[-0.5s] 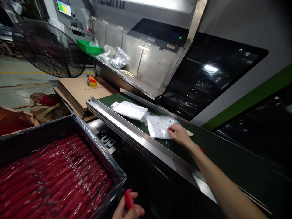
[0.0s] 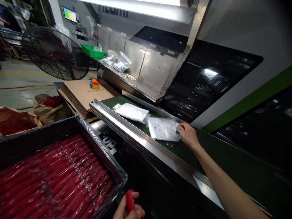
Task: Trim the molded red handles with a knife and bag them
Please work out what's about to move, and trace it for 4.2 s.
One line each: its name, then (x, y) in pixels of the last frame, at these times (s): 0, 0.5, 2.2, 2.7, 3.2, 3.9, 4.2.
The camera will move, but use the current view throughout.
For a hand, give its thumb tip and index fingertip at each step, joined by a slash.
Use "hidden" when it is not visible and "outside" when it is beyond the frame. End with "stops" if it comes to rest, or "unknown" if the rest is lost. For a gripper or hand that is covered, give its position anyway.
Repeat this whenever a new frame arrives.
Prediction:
small clear plastic bag: (176, 129) (162, 186) outside outside outside (173, 211) outside
right hand: (176, 125)/(178, 126) (162, 209)/(155, 215) unknown

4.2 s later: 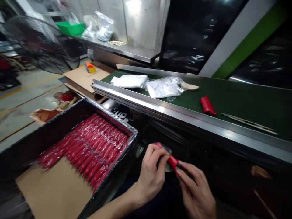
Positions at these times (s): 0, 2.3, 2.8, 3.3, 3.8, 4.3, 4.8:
red plastic handle: (208, 106) (204, 104) (193, 121) (176, 161) (181, 164) (180, 165) (174, 165)
right hand: (182, 180)/(176, 170) (210, 106)/(217, 109) (200, 131)/(208, 123) (193, 174)/(196, 166) (191, 184)/(194, 162) (185, 178)/(189, 160) (177, 174)/(181, 158)

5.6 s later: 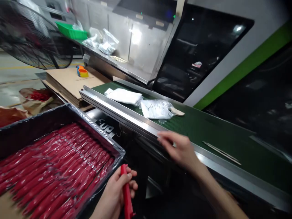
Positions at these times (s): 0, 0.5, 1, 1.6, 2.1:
red plastic handle: (126, 192) hidden hidden (130, 179) (180, 196)
small clear plastic bag: hidden hidden (165, 109) (141, 165) (142, 171)
right hand: (159, 141)/(156, 138) (157, 115)/(159, 114) (167, 109)/(167, 112) (152, 180)/(149, 169) outside/(194, 218)

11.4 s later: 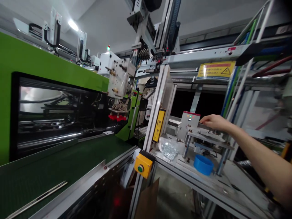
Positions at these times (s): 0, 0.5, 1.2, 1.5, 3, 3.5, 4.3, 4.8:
slim metal knife: (39, 199) (39, 199) (39, 199) (39, 199) (39, 199) (39, 199) outside hidden
red plastic handle: hidden hidden hidden (112, 145) outside (36, 192) stops
right hand: (203, 114)/(203, 116) (196, 119)/(199, 120) (109, 155)/(112, 150) (111, 152)/(115, 147) outside unknown

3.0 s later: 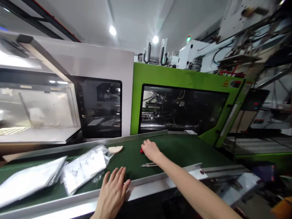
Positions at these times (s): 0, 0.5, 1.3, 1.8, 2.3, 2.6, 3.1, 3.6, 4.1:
slim metal knife: (150, 165) (150, 165) (160, 185) outside outside outside outside outside hidden
red plastic handle: (142, 150) (153, 151) stops
right hand: (141, 151)/(142, 147) outside (156, 191)/(154, 183) outside outside outside outside outside unknown

